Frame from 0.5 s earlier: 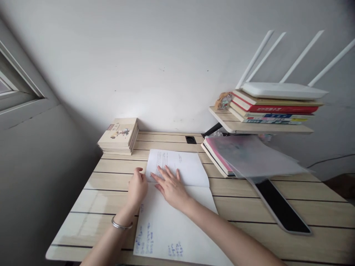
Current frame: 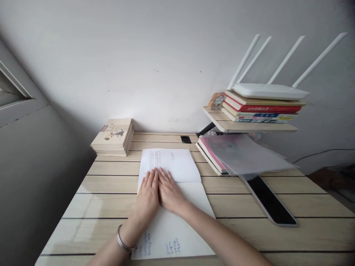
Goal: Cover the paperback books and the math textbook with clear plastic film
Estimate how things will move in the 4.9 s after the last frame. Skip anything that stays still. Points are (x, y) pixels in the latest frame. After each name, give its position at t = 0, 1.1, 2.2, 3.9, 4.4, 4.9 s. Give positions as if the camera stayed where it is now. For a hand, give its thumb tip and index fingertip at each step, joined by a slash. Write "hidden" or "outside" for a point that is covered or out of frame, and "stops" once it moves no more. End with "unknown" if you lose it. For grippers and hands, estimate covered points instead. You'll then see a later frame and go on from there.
blue textbook with clear plastic cover: (171, 194) (171, 190) (163, 153) (172, 178) (173, 179) (174, 182)
right hand: (155, 188)/(153, 173) (193, 153)/(191, 149) (178, 155)/(179, 150) (159, 163)/(162, 154) (159, 177)/(161, 162) (152, 193)/(155, 174)

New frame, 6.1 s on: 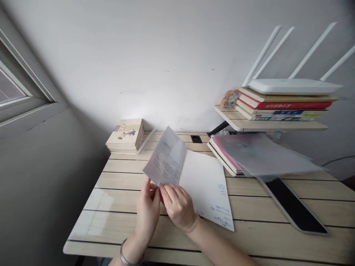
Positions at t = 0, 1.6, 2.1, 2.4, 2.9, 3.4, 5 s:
blue textbook with clear plastic cover: (185, 180) (208, 185) (185, 181) (176, 183) (176, 183) (176, 183) (178, 186)
left hand: (160, 187)/(154, 175) (202, 182)/(203, 171) (177, 178)/(178, 171) (176, 179)/(172, 164) (190, 197)/(187, 178) (202, 244)/(206, 212) (171, 151)/(168, 155)
right hand: (163, 191)/(158, 186) (244, 172)/(223, 174) (205, 172)/(203, 174) (200, 181)/(204, 184) (161, 168)/(160, 158) (177, 160)/(183, 150) (191, 154)/(192, 155)

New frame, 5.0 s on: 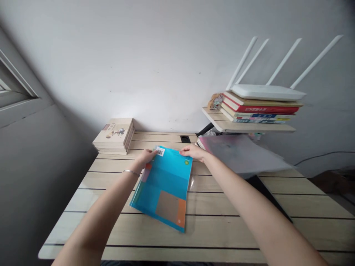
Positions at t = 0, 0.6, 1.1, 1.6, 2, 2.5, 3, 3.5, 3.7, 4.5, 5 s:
blue textbook with clear plastic cover: (165, 185) (164, 182) (161, 183) (163, 185) (163, 182) (165, 157) (161, 159) (161, 161) (163, 179) (161, 179) (163, 160)
left hand: (159, 151)/(156, 155) (149, 162)/(147, 152) (159, 173)/(161, 166) (161, 156)/(159, 150) (157, 150)/(151, 147) (146, 141)/(139, 145) (143, 149)/(139, 147) (134, 159)/(132, 161) (125, 212)/(136, 222) (151, 193)/(157, 177) (156, 169)/(159, 158)
right hand: (178, 154)/(179, 155) (178, 170)/(176, 160) (184, 218)/(186, 198) (200, 224)/(194, 217) (190, 201)/(190, 201) (190, 143)/(189, 142) (178, 149)/(180, 144) (201, 157)/(202, 154) (212, 182)/(203, 178) (175, 150)/(178, 151) (177, 136)/(178, 136)

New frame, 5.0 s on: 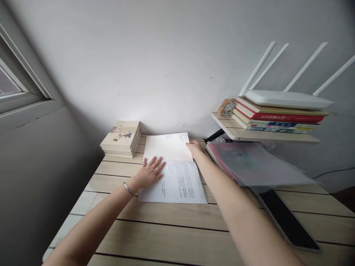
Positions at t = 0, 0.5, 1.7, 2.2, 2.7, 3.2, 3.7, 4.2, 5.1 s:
left hand: (162, 174)/(166, 162) (159, 176)/(163, 164) (134, 203)/(146, 192) (137, 201)/(146, 192) (137, 201)/(147, 192) (139, 209)/(145, 201) (143, 197)/(141, 202) (142, 197)/(138, 202) (142, 196)/(138, 203)
right hand: (184, 141)/(186, 140) (175, 174)/(175, 161) (215, 212)/(203, 194) (216, 204)/(206, 196) (208, 207)/(203, 201) (202, 206)/(199, 208) (201, 203)/(202, 208) (200, 197)/(204, 205) (199, 195)/(204, 204)

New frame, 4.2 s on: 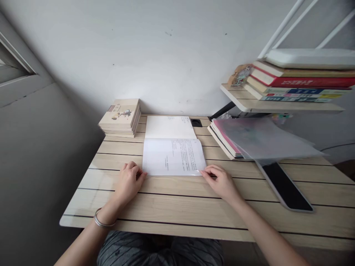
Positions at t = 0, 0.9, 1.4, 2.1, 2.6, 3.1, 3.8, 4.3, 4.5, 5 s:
left hand: (144, 172)/(141, 177) (145, 172)/(141, 178) (144, 171)/(141, 178) (143, 170)/(140, 177) (156, 177)/(166, 174) (146, 167)/(149, 170) (146, 175)/(144, 179) (146, 169)/(142, 176) (145, 169)/(143, 176) (143, 169)/(142, 174)
right hand: (202, 171)/(206, 177) (201, 169)/(206, 177) (201, 169)/(206, 177) (201, 169)/(207, 177) (205, 170)/(200, 168) (203, 167)/(201, 167) (204, 170)/(206, 177) stops

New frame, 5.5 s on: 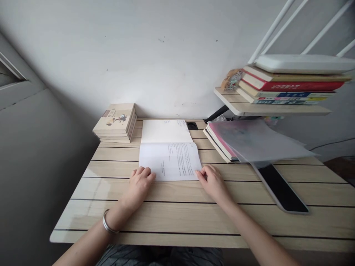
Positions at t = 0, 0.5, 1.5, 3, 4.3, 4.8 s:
left hand: (147, 179)/(153, 181) (162, 193)/(158, 174) (171, 200)/(168, 176) (167, 198)/(167, 176) (142, 192)/(138, 176) (171, 200)/(170, 178)
right hand: (197, 170)/(203, 178) (198, 171)/(203, 178) (185, 177)/(181, 172) (167, 198)/(170, 177) (197, 190)/(198, 176) (189, 188)/(194, 175)

